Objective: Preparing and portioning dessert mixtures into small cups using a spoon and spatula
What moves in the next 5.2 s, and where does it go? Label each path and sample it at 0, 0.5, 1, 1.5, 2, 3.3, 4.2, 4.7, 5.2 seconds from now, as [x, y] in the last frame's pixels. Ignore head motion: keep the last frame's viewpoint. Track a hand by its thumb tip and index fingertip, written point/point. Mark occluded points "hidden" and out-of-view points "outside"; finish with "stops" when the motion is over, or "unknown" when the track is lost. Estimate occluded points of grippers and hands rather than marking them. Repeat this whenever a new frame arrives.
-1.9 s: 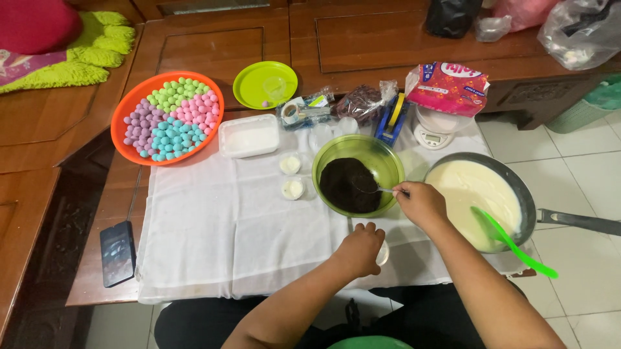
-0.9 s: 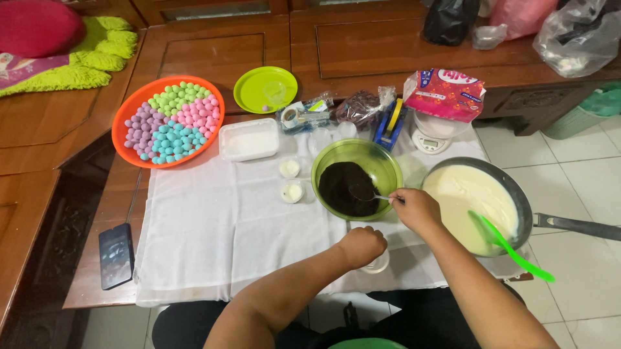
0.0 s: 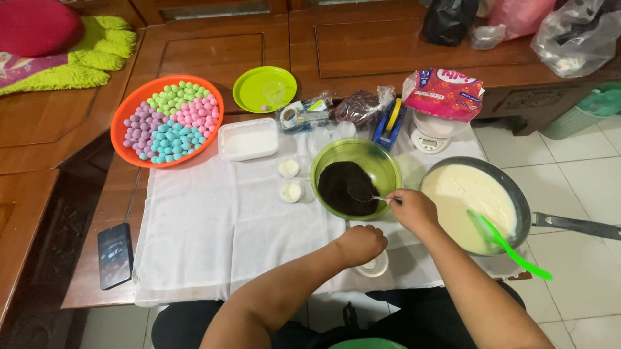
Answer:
metal spoon: [372, 197] [373, 198] [372, 198] [371, 199] [372, 198] [369, 191] [366, 199] [374, 191] [387, 203]
small clear plastic cup: [373, 261] [367, 259] [365, 255] [361, 259] [361, 249] [345, 198] [349, 196] [324, 193] [352, 212]
left hand: [372, 243]/[375, 244] [354, 251]/[356, 246] [349, 249]/[358, 239] [352, 249]/[362, 241] [350, 245]/[351, 231] [361, 212]/[343, 181] [362, 205]/[335, 178] [349, 207]/[312, 181] [366, 233]/[344, 187]
right hand: [391, 204]/[389, 201] [392, 204]/[389, 203] [392, 205]/[390, 204] [391, 206]/[389, 204] [392, 204]/[389, 202] [396, 188]/[396, 188] [391, 201]/[387, 198] [409, 199]/[408, 197] [405, 207]/[399, 206]

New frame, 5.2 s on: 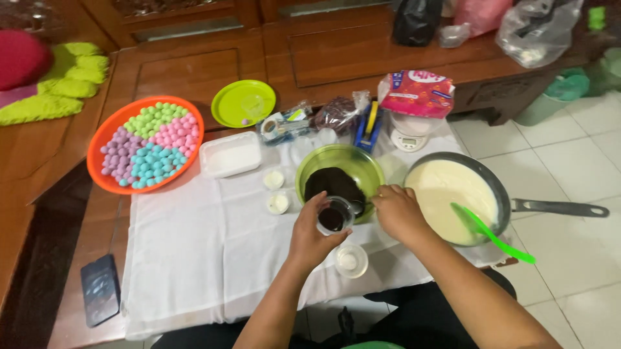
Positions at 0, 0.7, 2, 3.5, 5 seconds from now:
metal spoon: [367, 203] [324, 188] stops
green plastic spatula: [490, 235] [510, 223] [510, 220] [495, 220] [497, 219]
small clear plastic cup: [334, 216] [379, 227] [427, 207] [434, 206] [439, 206]
left hand: [350, 235]/[323, 192] [396, 249]/[379, 202] [436, 229]/[425, 189] [443, 229]/[434, 187] [451, 227]/[434, 183]
right hand: [385, 205]/[380, 204] [518, 235]/[509, 231] [520, 240]/[515, 231] [504, 246]/[504, 237] [505, 249]/[507, 238]

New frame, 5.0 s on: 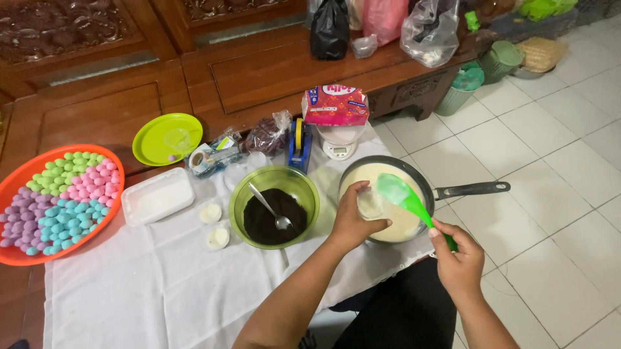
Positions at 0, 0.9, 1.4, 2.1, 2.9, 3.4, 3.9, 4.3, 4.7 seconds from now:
metal spoon: [269, 207] [269, 207] [269, 207] [269, 207] [281, 198] [272, 187] [278, 209] [289, 206] [289, 205]
green plastic spatula: [417, 207] [391, 215] [407, 221] stops
small clear plastic cup: [372, 204] [228, 263] [227, 258] [225, 256] [222, 253] [222, 257] stops
left hand: [386, 221]/[365, 181] [243, 265]/[210, 255] [241, 264]/[208, 253] [241, 265]/[209, 252] [238, 258]/[207, 246] [239, 259]/[208, 247] [305, 291]/[298, 249] [302, 294]/[302, 258] [307, 285]/[300, 253]
right hand: [432, 232]/[433, 222] [401, 216]/[403, 206] [344, 225]/[344, 212] [296, 224]/[291, 212] [273, 184]/[276, 185] [293, 179]/[287, 180] [298, 205]/[296, 204] [313, 202]/[312, 202] [316, 199]/[313, 200]

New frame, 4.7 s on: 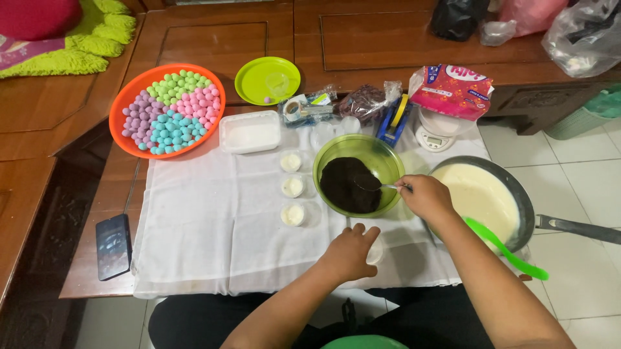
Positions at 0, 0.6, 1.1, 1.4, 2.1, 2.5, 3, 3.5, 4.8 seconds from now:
metal spoon: [382, 186] [376, 179] [375, 189] [369, 193] [374, 188] [420, 191] [470, 181] stops
green plastic spatula: [504, 249] [504, 249] [504, 249] [504, 249] [504, 249] [504, 249] [501, 245] [536, 243] [535, 248]
small clear plastic cup: [372, 250] [360, 184] [361, 192] [356, 193] [353, 188] [333, 198] [380, 205] [387, 213] [457, 216]
left hand: [371, 269]/[373, 236] [376, 202]/[354, 169] [373, 214]/[351, 166] [373, 199]/[342, 180] [369, 200]/[337, 177] [352, 213]/[319, 174] [397, 227]/[379, 180] [408, 239]/[387, 189] [467, 237]/[456, 195]
right hand: [403, 190]/[398, 189] [402, 181]/[395, 179] [399, 191]/[399, 190] [395, 196]/[393, 193] [400, 196]/[400, 197] [419, 200]/[418, 198] [523, 263]/[516, 252] [558, 256]/[549, 266] [553, 277]/[552, 271]

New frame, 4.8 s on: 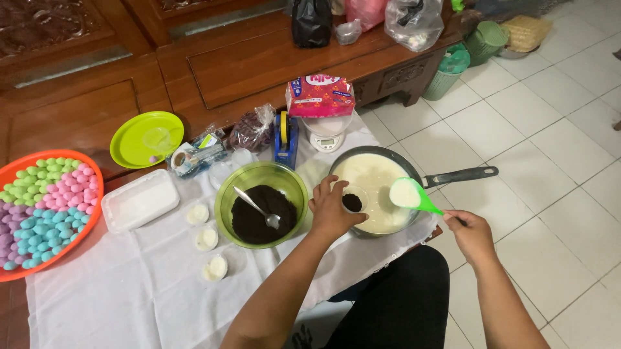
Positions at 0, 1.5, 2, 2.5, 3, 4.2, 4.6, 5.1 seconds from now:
green plastic spatula: [425, 202] [401, 202] [398, 203] [397, 203] [407, 204] [393, 206] stops
small clear plastic cup: [353, 202] [360, 196] [358, 196] [357, 199] [361, 202] [223, 277] [200, 311] [182, 314]
left hand: [365, 217]/[347, 184] [378, 213]/[361, 175] [375, 214]/[357, 178] [375, 211]/[354, 182] [379, 213]/[358, 181] [273, 278]/[247, 243] [245, 300]/[214, 282] [241, 297]/[203, 281]
right hand: [446, 219]/[445, 214] [428, 218]/[421, 209] [420, 225]/[418, 213] [418, 223]/[417, 213] [422, 225]/[421, 214] [401, 212]/[404, 201] [341, 213]/[340, 202] [284, 207]/[280, 201]

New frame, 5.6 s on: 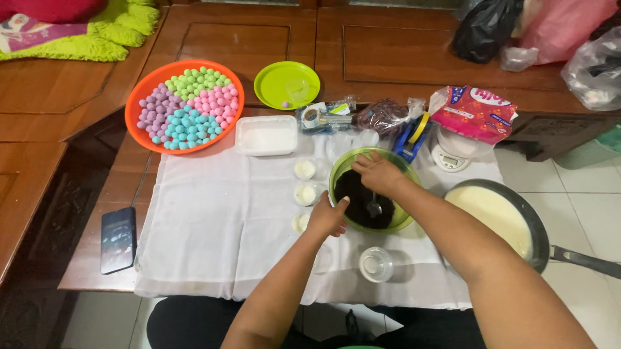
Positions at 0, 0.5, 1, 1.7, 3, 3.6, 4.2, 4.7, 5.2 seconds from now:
metal spoon: [374, 198] [393, 199] [393, 200] [395, 210] [426, 210] [411, 196] [407, 197] [418, 209] [408, 217]
green bowl of dark crumbs: [374, 189] [388, 190] [394, 192] [399, 194] stops
small clear plastic cup: [376, 264] [376, 264] [376, 264] [376, 264] [384, 264] [386, 263] [384, 269] [388, 268] [393, 261]
left hand: [345, 199]/[326, 195] [353, 203]/[344, 193] [361, 201]/[350, 192] [361, 281]/[383, 256] [371, 277]/[387, 249] [382, 282]/[381, 249] [376, 251]/[379, 252] [375, 257]/[374, 250] [377, 262]/[392, 243]
right hand: [364, 175]/[363, 177] [393, 177]/[395, 179] [399, 182]/[400, 182] [390, 198]/[391, 199] [391, 200]/[390, 199] [423, 192]/[422, 191] [421, 204]/[420, 203] [434, 216]/[433, 214] [421, 220]/[417, 219]

